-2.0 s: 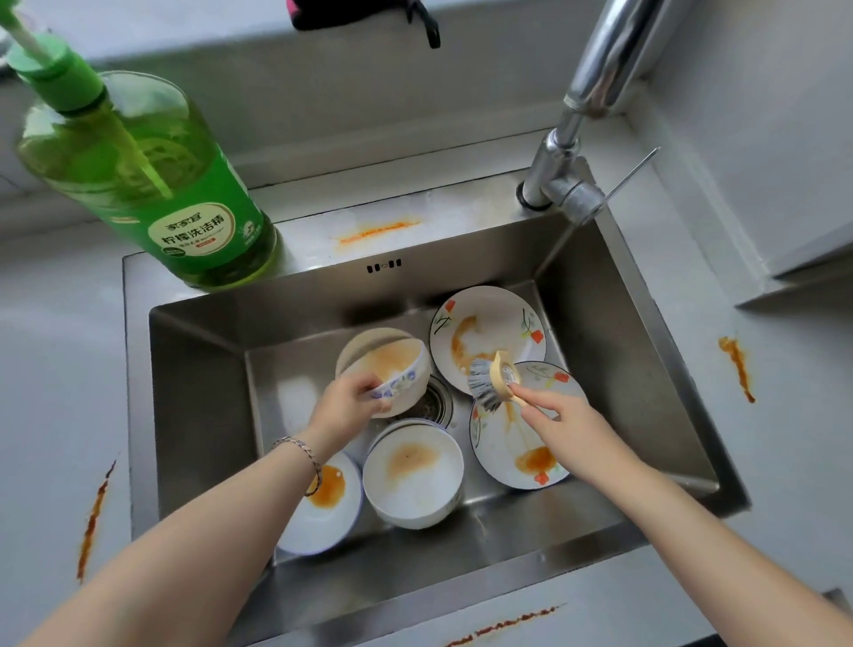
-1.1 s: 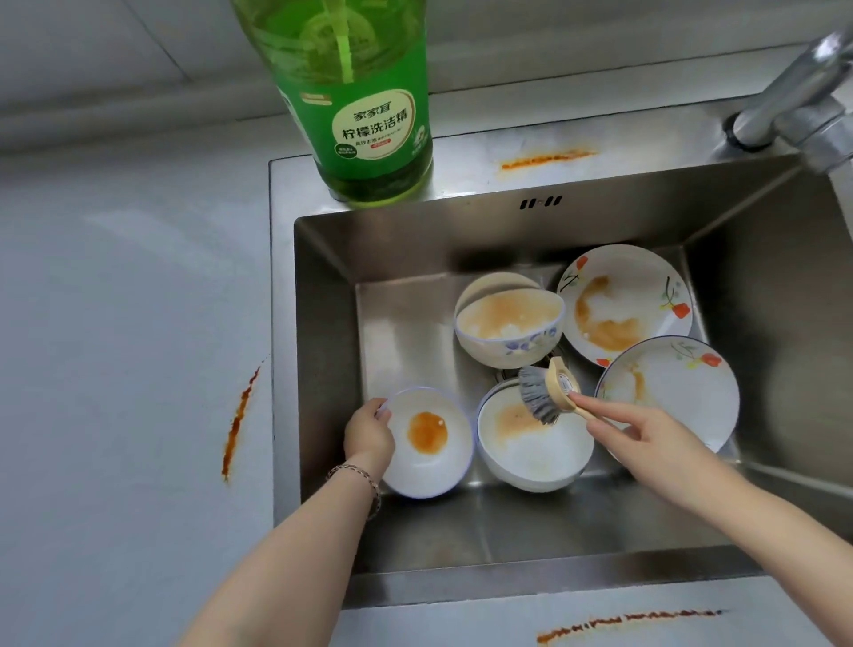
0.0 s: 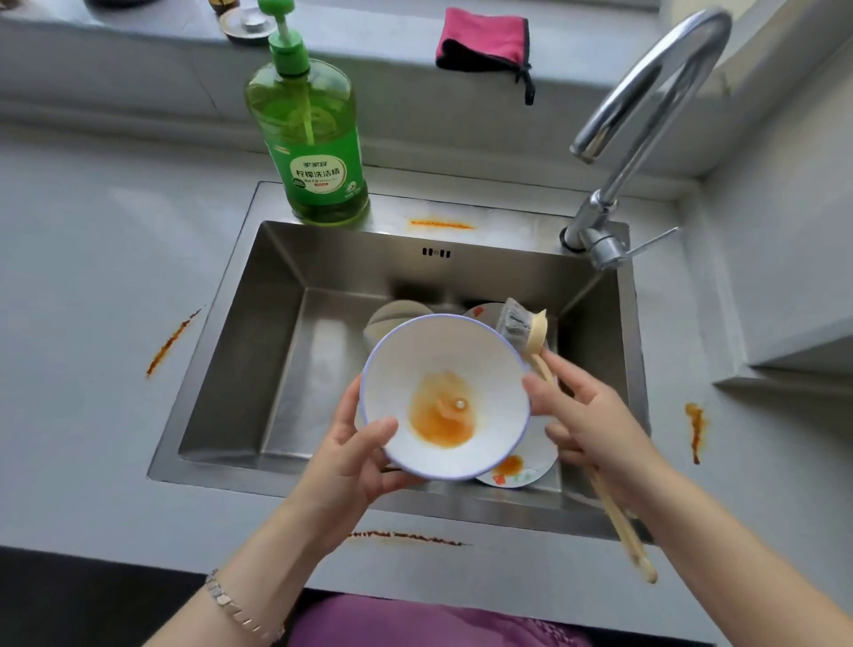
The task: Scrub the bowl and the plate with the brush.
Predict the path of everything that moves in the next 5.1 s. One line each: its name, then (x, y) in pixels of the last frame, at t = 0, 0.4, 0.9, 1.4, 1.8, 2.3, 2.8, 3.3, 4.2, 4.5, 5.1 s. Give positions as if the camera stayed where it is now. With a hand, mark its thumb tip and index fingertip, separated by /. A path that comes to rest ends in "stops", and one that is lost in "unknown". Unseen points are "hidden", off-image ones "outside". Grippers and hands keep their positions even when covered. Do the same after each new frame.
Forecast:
white bowl with blue rim: (445, 396) (444, 405) (455, 419) (430, 399) (440, 409) (418, 389) (432, 418) (433, 415) (468, 350) (437, 328) (419, 399)
dish brush with cream handle: (524, 327) (463, 409) (427, 411) (436, 421) (409, 417) (418, 419) (427, 453) (480, 400) (533, 352) (530, 327) (427, 446)
left hand: (408, 433)/(397, 363) (423, 411)/(391, 350) (435, 422)/(418, 360) (409, 403)/(394, 345) (409, 406)/(406, 349) (385, 380)/(388, 324) (394, 389)/(409, 353) (393, 387)/(403, 349) (464, 407)/(413, 322) (384, 346)/(360, 284) (378, 374)/(395, 328)
right hand: (522, 372)/(526, 335) (502, 416)/(471, 401) (461, 434)/(439, 422) (473, 436)/(451, 425) (440, 433)/(415, 417) (452, 431)/(425, 426) (462, 460)/(437, 462) (518, 409)/(490, 399) (483, 406)/(505, 362) (527, 364)/(530, 336) (467, 452)/(433, 443)

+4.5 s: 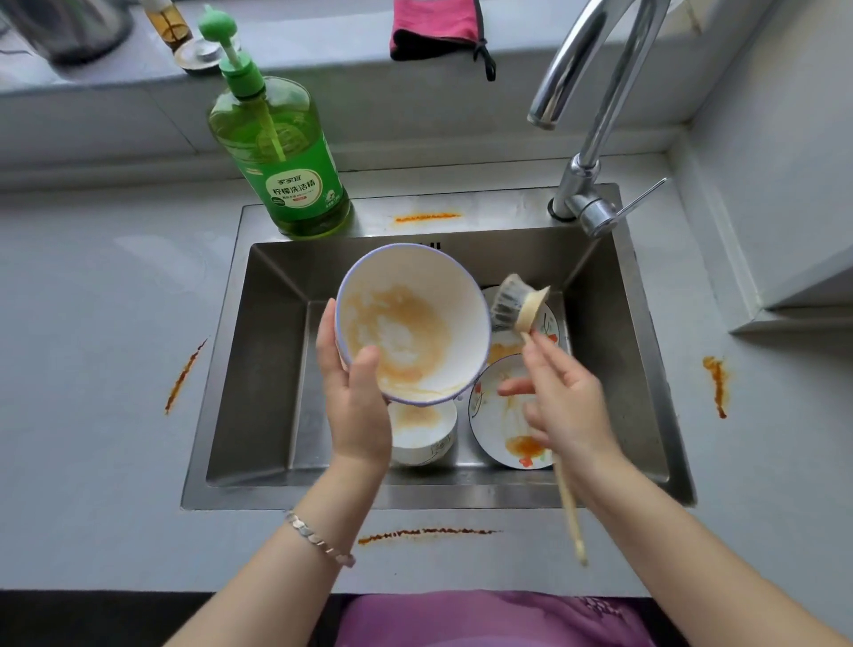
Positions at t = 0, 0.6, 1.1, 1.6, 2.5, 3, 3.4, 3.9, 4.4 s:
white bowl with blue rim: (412, 323) (411, 393) (423, 396) (436, 412) (430, 398) (439, 409) (461, 418) (454, 417) (441, 427)
dish brush with cream handle: (520, 306) (434, 439) (411, 431) (458, 377) (453, 425) (454, 435) (436, 363) (461, 360) (465, 333)
left hand: (373, 348)/(341, 291) (373, 377)/(383, 328) (383, 375)/(396, 333) (392, 387)/(415, 345) (384, 364)/(400, 341) (399, 375)/(417, 355) (410, 391)/(432, 389) (399, 391)/(428, 387) (391, 394)/(411, 400)
right hand: (521, 344)/(522, 314) (474, 440)/(439, 435) (453, 440)/(419, 427) (501, 373)/(454, 366) (496, 417)/(455, 411) (498, 425)/(458, 417) (492, 380)/(454, 363) (510, 370)/(472, 344) (506, 351)/(471, 329)

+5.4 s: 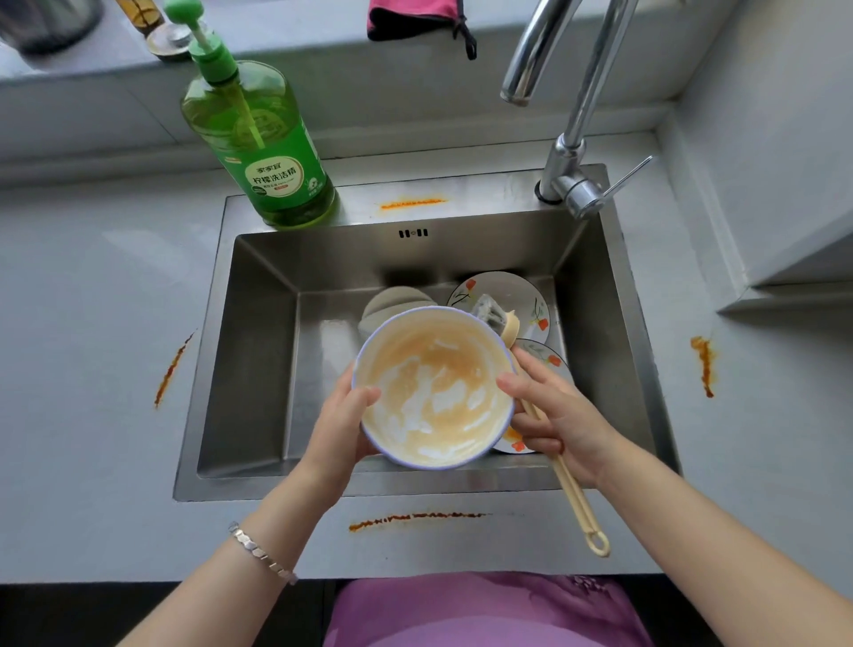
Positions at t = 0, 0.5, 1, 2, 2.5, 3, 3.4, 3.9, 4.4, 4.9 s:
white bowl with blue rim: (435, 387) (443, 368) (402, 397) (394, 388) (390, 382) (402, 377) (440, 395) (423, 391) (416, 379) (398, 381)
dish brush with cream handle: (498, 321) (517, 318) (433, 369) (450, 345) (451, 347) (480, 320) (466, 294) (491, 307) (463, 332) (459, 335)
left hand: (381, 391)/(397, 349) (450, 454)/(459, 442) (420, 414)/(408, 381) (402, 391)/(392, 365) (390, 382)/(388, 362) (384, 409)/(388, 379) (415, 416)/(410, 390) (422, 409)/(412, 400) (416, 402)/(413, 387) (400, 398)/(397, 381)
right hand: (486, 378)/(484, 345) (490, 355)/(499, 335) (475, 393)/(443, 360) (480, 371)/(453, 342) (481, 372)/(457, 344) (491, 377)/(492, 316) (470, 428)/(480, 303) (514, 353)/(507, 308) (497, 373)/(472, 339) (493, 364)/(467, 336)

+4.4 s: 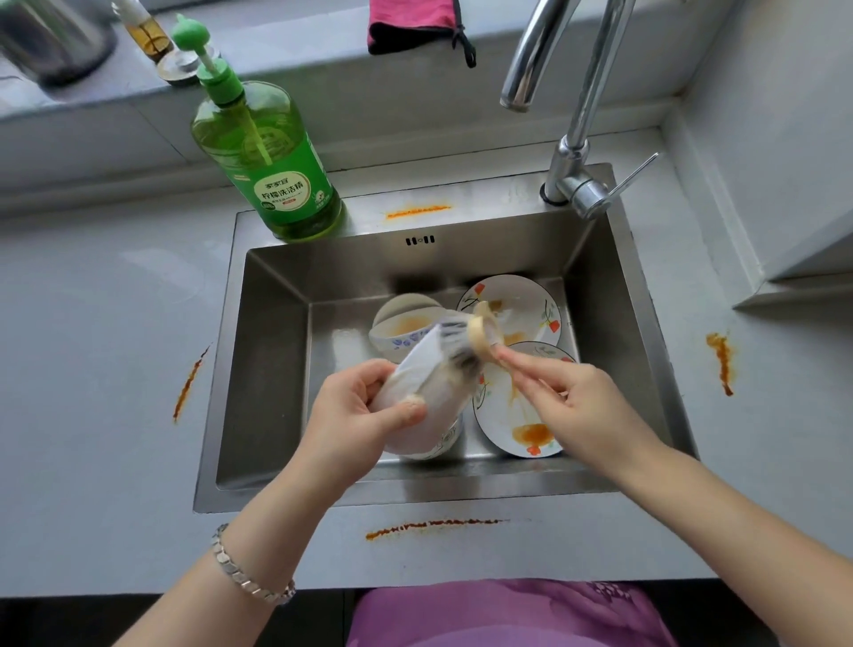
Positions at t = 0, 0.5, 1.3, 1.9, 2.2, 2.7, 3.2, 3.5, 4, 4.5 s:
white bowl with blue rim: (426, 386) (410, 388) (408, 387) (405, 369) (404, 363) (370, 320) (366, 316) (376, 324) (402, 369) (394, 380)
dish brush with cream handle: (472, 337) (468, 341) (443, 349) (470, 331) (475, 327) (442, 335) (431, 354) (418, 350) (459, 367) (445, 360)
left hand: (427, 409)/(423, 394) (411, 405)/(408, 389) (409, 407)/(407, 386) (406, 390)/(397, 364) (391, 374)/(383, 355) (362, 311)/(356, 312) (371, 313)/(364, 310) (381, 322)/(376, 321) (391, 359)/(390, 353) (375, 360)/(377, 357)
right hand: (507, 377)/(480, 344) (503, 368)/(476, 341) (491, 377)/(457, 351) (510, 351)/(486, 321) (508, 344)/(486, 319) (467, 368)/(453, 341) (454, 394)/(444, 351) (446, 392)/(429, 350) (489, 397)/(467, 364) (473, 393)/(457, 367)

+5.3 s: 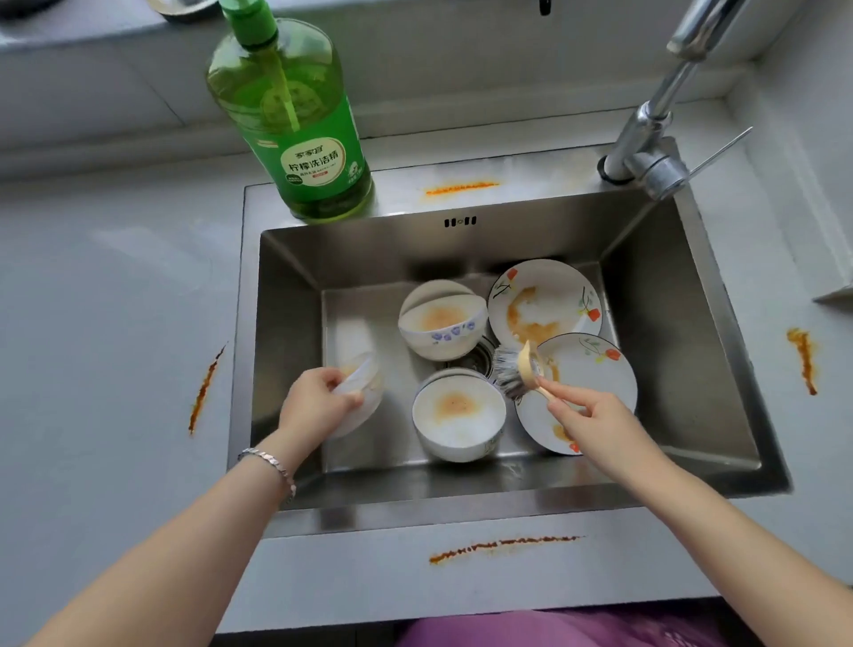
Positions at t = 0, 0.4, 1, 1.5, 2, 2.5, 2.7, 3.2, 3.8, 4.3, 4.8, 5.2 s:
white plate with red flowers: (576, 394) (576, 394) (576, 394) (576, 394) (590, 389) (560, 358) (530, 366) (534, 389) (571, 419) (559, 419) (530, 382) (510, 365)
dish brush with cream handle: (516, 368) (508, 371) (510, 374) (646, 358) (688, 340) (641, 297) (557, 320) (521, 369) (545, 335) (511, 390) (531, 426) (572, 354)
left hand: (361, 395)/(355, 396) (365, 435)/(351, 434) (393, 414)/(390, 409) (540, 362)/(525, 341) (540, 392)/(547, 370) (519, 428)/(502, 351) (492, 442)/(467, 351) (495, 462)/(471, 357) (520, 492)/(505, 372) (505, 496)/(490, 362) (485, 464)/(456, 332) (468, 450)/(439, 323)
right hand: (545, 395)/(529, 372) (531, 399)/(520, 376) (534, 403)/(522, 381) (679, 379)/(656, 359) (722, 369)/(696, 343) (698, 314)/(650, 288) (616, 333)/(562, 305) (587, 381)/(540, 358) (602, 355)/(553, 331) (584, 406)/(525, 376) (601, 457)/(548, 422) (626, 381)/(583, 353)

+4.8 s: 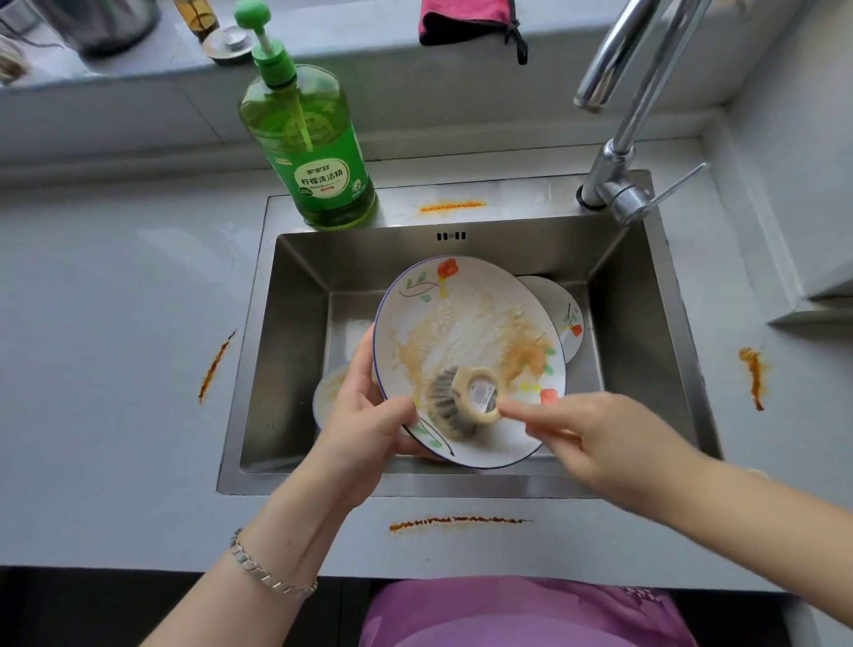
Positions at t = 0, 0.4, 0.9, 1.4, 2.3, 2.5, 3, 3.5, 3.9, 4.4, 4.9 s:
white plate with red flowers: (468, 362) (451, 346) (448, 349) (468, 381) (475, 398) (486, 403) (478, 401) (435, 360) (444, 362) (466, 377) (458, 373)
dish brush with cream handle: (467, 399) (513, 345) (496, 360) (494, 335) (436, 400) (453, 331) (483, 320) (505, 382) (459, 412) (429, 385) (431, 395)
left hand: (420, 422)/(412, 318) (408, 410)/(397, 309) (409, 408)/(394, 306) (419, 430)/(409, 317) (430, 438)/(417, 327) (432, 448)/(430, 332) (431, 437)/(414, 323) (402, 398)/(370, 299) (410, 399)/(378, 301) (430, 420)/(400, 312) (420, 416)/(391, 309)
right hand: (522, 428)/(481, 396) (556, 370)/(522, 345) (537, 387)/(503, 366) (534, 361)/(506, 339) (479, 434)/(445, 407) (492, 361)/(461, 329) (528, 335)/(495, 310) (537, 400)/(512, 382) (507, 430)/(476, 415) (470, 409)/(440, 390) (473, 424)/(440, 402)

